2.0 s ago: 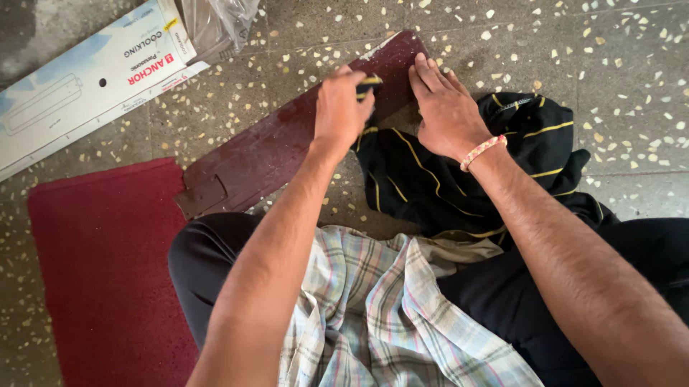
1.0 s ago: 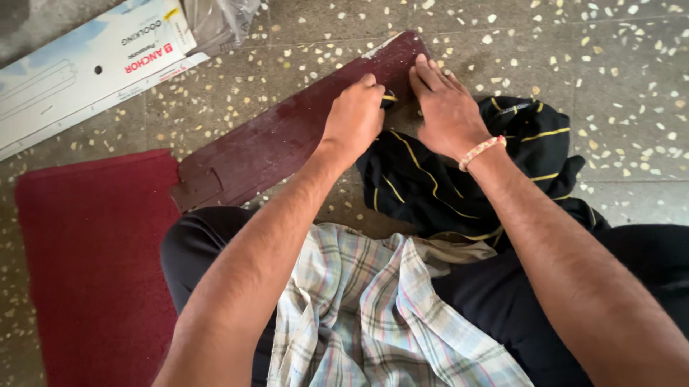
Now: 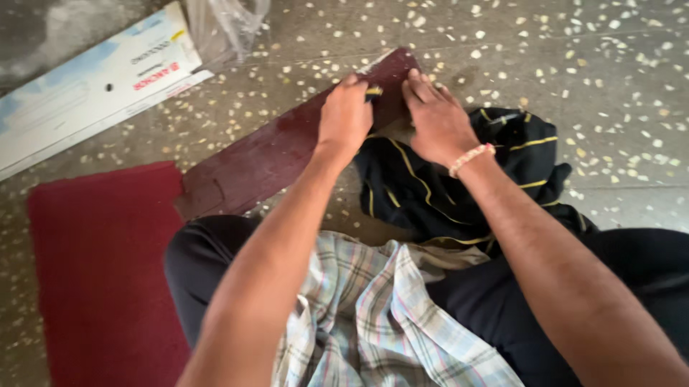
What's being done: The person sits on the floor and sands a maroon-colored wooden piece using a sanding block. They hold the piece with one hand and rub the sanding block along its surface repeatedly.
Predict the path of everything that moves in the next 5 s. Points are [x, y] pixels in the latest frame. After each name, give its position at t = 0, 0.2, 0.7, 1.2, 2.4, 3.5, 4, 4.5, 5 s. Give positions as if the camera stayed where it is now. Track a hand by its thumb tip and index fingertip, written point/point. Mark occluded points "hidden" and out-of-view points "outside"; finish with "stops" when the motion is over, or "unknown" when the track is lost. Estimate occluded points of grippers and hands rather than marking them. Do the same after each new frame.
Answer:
left hand: [366, 99]/[366, 89] [365, 123]/[363, 115] [369, 121]/[369, 113] [367, 121]/[370, 113] [365, 104]/[369, 92] [368, 98]/[373, 87] [361, 114]/[369, 105] [360, 122]/[369, 108] [356, 116]/[365, 104]

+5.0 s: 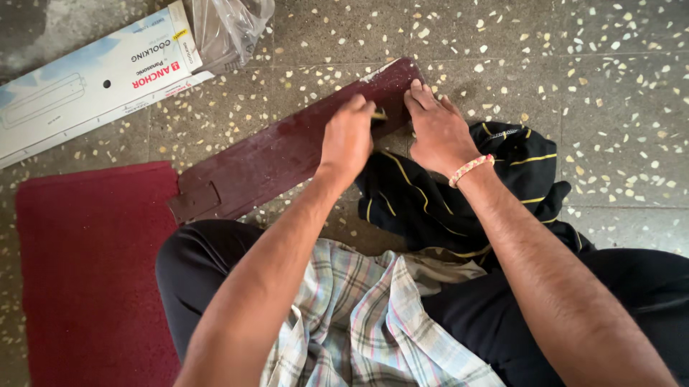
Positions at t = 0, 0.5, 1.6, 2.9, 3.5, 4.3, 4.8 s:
left hand: [361, 124]/[370, 113] [355, 109]/[362, 95] [354, 128]/[365, 115] [353, 147]/[361, 128] [360, 141]/[372, 123] [371, 126]/[378, 115] [375, 136]/[380, 124]

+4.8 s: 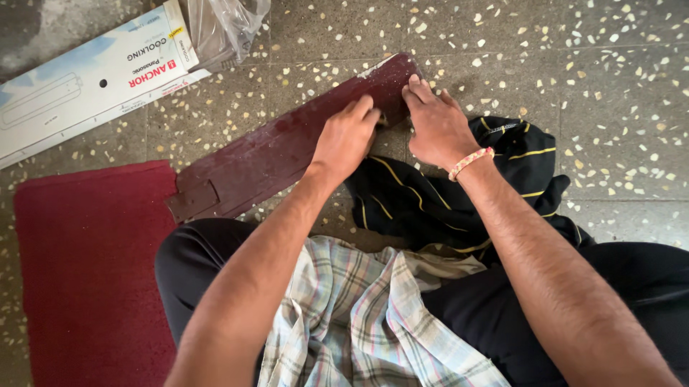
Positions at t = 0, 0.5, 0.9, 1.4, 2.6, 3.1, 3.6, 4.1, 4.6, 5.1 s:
left hand: [370, 130]/[374, 117] [356, 138]/[365, 125] [357, 141]/[368, 124] [363, 140]/[368, 129] [367, 133]/[375, 118] [371, 128]/[378, 117] [370, 127]/[379, 112] [361, 147]/[367, 139] [361, 145]/[368, 132] [339, 163]/[352, 145]

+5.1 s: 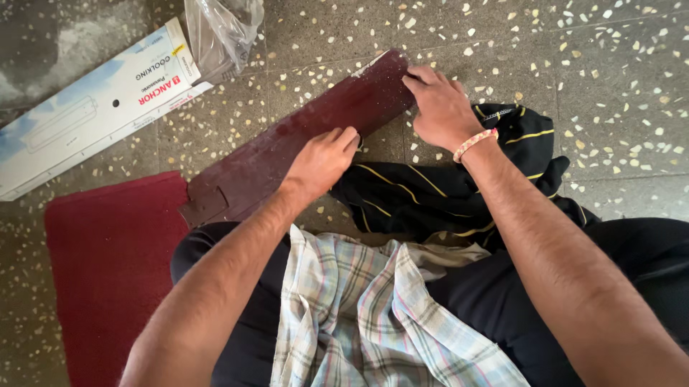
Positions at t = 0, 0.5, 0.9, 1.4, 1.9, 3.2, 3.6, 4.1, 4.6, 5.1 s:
left hand: [338, 157]/[349, 139] [369, 135]/[372, 129] [363, 141]/[366, 134] [358, 144]/[363, 136] [361, 143]/[368, 135] [369, 142]/[375, 134] [378, 138]/[382, 133] [373, 140]/[378, 132] [368, 148]/[373, 141] [362, 155]/[369, 145]

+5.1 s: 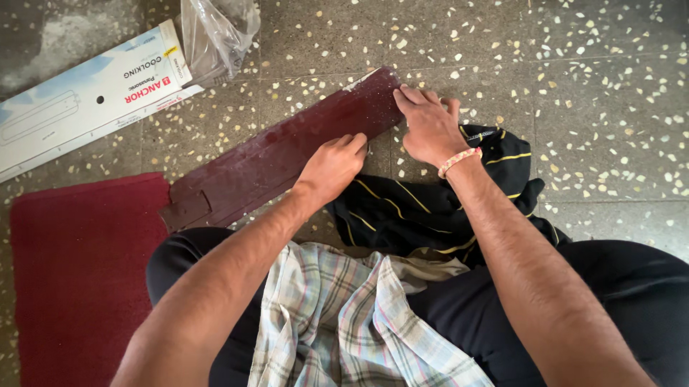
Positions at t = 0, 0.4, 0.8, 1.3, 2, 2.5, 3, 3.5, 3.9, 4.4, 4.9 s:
black cloth with yellow stripes: [438, 197] [439, 200] [433, 196] [378, 185] [409, 181] [418, 180] [428, 182] stops
left hand: [347, 165]/[354, 156] [374, 141]/[375, 136] [333, 138]/[340, 134] [307, 126]/[308, 137] [330, 135]/[321, 125] [331, 124]/[321, 121] stops
right hand: [418, 132]/[401, 91] [420, 133]/[402, 75] [381, 120]/[377, 109] [338, 133]/[336, 138] [376, 136]/[372, 122] [358, 145]/[357, 133] [389, 115]/[392, 115] [374, 129]/[379, 129] [366, 136]/[370, 134] [364, 141]/[372, 143] [363, 155]/[371, 138]

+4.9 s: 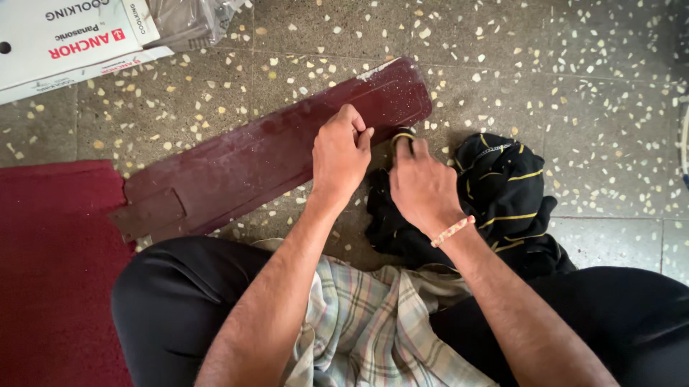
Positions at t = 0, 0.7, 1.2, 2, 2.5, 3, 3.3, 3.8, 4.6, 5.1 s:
black cloth with yellow stripes: [466, 205] [470, 206] [477, 214] [476, 223] [479, 223] [480, 222] [479, 223] [480, 218] stops
left hand: [369, 127]/[356, 127] [372, 127]/[359, 127] [379, 127]/[366, 127] [379, 133]/[365, 128] [383, 133]/[371, 130] stops
right hand: [396, 167]/[405, 148] [383, 178]/[397, 154] [386, 178]/[400, 152] [382, 182]/[394, 161] [382, 171]/[397, 155] [386, 167]/[400, 154] [386, 169]/[402, 156] [390, 154]/[409, 144] [385, 139]/[404, 140] [388, 135]/[409, 137]

